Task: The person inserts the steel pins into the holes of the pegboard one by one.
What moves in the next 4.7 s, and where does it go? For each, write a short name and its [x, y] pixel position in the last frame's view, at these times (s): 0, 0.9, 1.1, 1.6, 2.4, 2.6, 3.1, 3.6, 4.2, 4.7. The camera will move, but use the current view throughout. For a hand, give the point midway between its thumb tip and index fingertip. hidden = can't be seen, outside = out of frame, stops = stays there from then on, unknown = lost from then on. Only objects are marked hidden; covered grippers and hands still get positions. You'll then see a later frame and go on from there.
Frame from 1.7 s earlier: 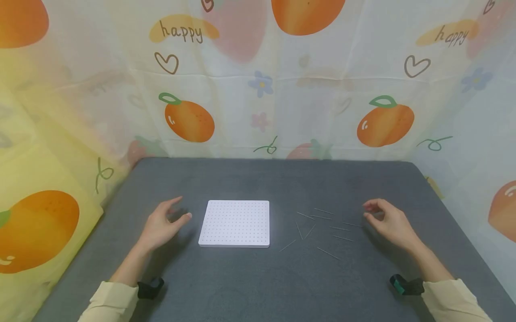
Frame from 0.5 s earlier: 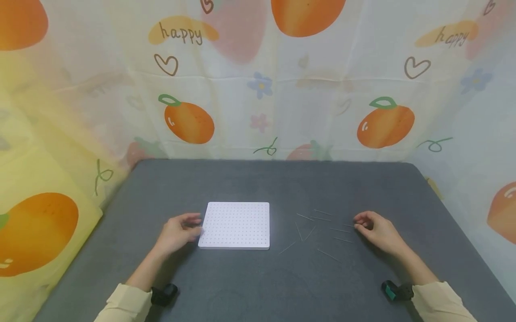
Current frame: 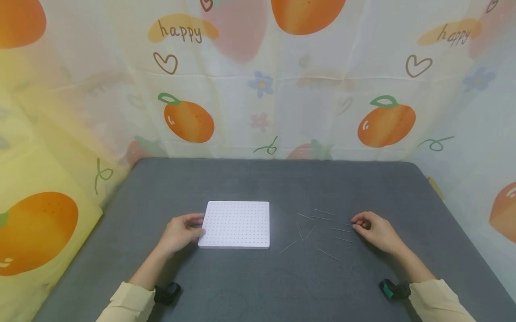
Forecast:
thin steel pin: [347, 224] [347, 225] [347, 224] [347, 224] [346, 215] [343, 212] [332, 208] [315, 205] [290, 206] [269, 209]
right hand: [347, 223] [347, 225] [347, 224] [347, 225] [345, 212] [340, 209] [329, 206] [311, 202] [287, 202] [266, 206]

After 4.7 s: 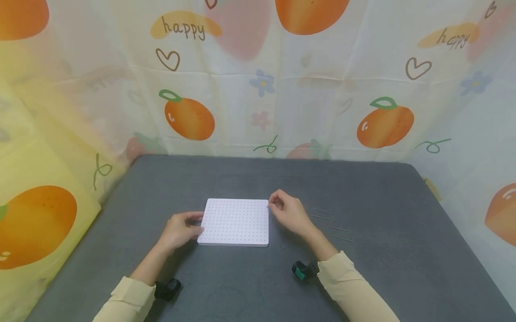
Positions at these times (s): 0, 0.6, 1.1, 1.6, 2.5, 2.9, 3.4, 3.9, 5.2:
thin steel pin: [268, 207] [248, 214] [242, 208] stops
right hand: [265, 204] [245, 209] [239, 204] [238, 203] [237, 205] [239, 206] [246, 204] [258, 202] [313, 199]

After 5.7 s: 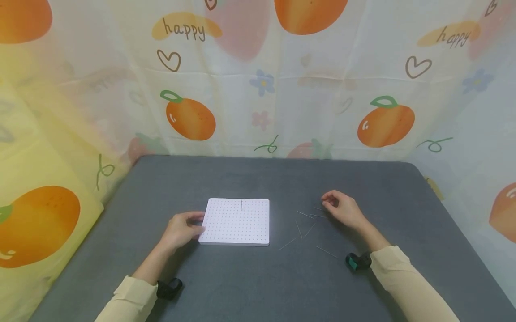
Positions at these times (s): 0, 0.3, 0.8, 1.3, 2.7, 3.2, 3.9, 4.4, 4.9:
thin steel pin: [320, 209] [320, 209] [320, 209] [319, 208] [318, 204] [314, 199] [301, 196] [288, 197] [273, 198]
right hand: [317, 201] [318, 204] [319, 208] [317, 209] [316, 203] [312, 197] [298, 194] [285, 194] [270, 193]

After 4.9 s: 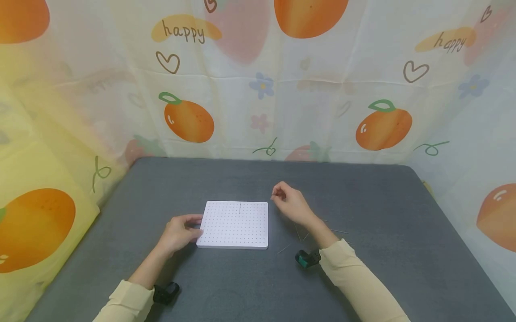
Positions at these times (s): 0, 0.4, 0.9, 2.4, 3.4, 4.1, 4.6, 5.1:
thin steel pin: [272, 200] [263, 203] [255, 206] [248, 207] stops
right hand: [269, 196] [260, 198] [252, 201] [245, 204] [251, 205] [270, 202] [289, 194] [307, 200]

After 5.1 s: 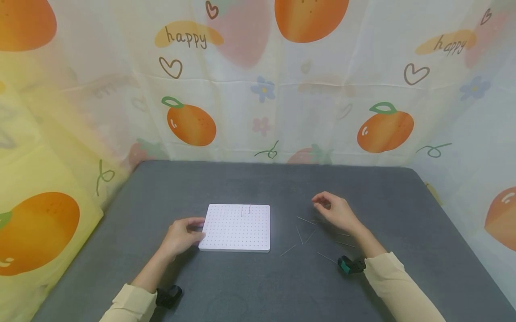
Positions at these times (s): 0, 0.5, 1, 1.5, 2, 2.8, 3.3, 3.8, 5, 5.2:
thin steel pin: [321, 224] [321, 224] [321, 224] [320, 223] [319, 223] [318, 223] [319, 220] [314, 209] [282, 204] [277, 205]
right hand: [308, 203] [318, 211] [319, 216] [317, 220] [316, 222] [316, 222] [316, 218] [311, 207] [279, 201] [274, 202]

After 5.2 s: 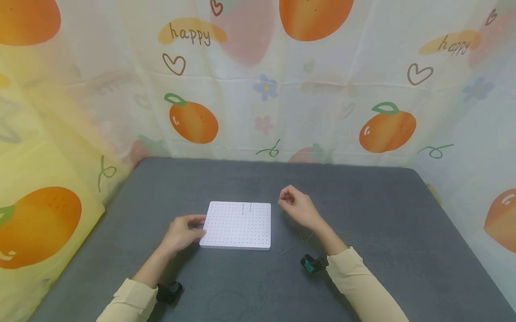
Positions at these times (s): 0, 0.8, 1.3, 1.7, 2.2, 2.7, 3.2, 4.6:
thin steel pin: [279, 203] [257, 209] [246, 215] [242, 217] stops
right hand: [276, 200] [255, 205] [244, 211] [239, 213] [236, 212] [236, 214] [236, 215] [283, 204]

